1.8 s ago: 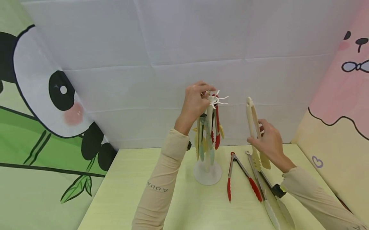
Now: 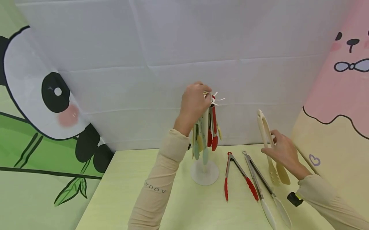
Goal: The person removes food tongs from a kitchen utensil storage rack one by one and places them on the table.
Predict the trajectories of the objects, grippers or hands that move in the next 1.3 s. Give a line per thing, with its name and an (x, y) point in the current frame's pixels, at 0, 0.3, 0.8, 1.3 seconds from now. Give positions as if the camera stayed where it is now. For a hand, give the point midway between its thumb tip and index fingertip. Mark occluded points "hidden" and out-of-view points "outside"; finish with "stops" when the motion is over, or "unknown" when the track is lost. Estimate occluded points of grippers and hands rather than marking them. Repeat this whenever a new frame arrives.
beige plastic tongs: (269, 146) (272, 149) (275, 156) (278, 162)
right hand: (261, 142) (262, 145) (265, 150) (267, 155)

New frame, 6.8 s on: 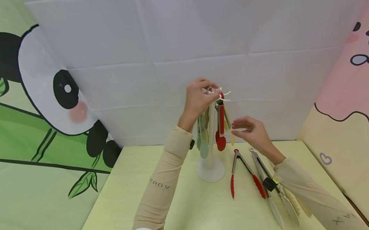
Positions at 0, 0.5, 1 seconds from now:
right hand: (227, 126) (219, 124) (216, 123)

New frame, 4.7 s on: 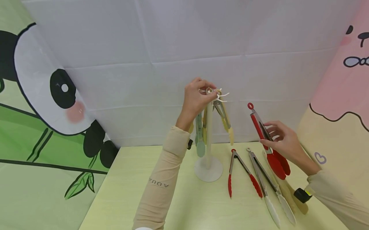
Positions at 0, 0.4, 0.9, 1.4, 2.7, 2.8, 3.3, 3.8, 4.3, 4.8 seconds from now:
large red-handled tongs: (266, 139) (275, 144) (284, 149) (296, 158) (299, 176) (299, 177) (297, 180) (295, 181) (297, 182) (299, 184)
right hand: (256, 133) (264, 136) (272, 141) (283, 149) (285, 166) (285, 167) (285, 173) (283, 175) (284, 174) (284, 163)

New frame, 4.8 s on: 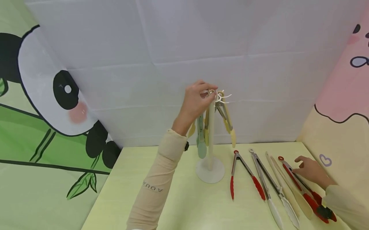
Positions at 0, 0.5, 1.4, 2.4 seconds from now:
left hand: (211, 92) (209, 90) (197, 91) (191, 101)
right hand: (288, 166) (285, 151) (269, 125) (248, 101)

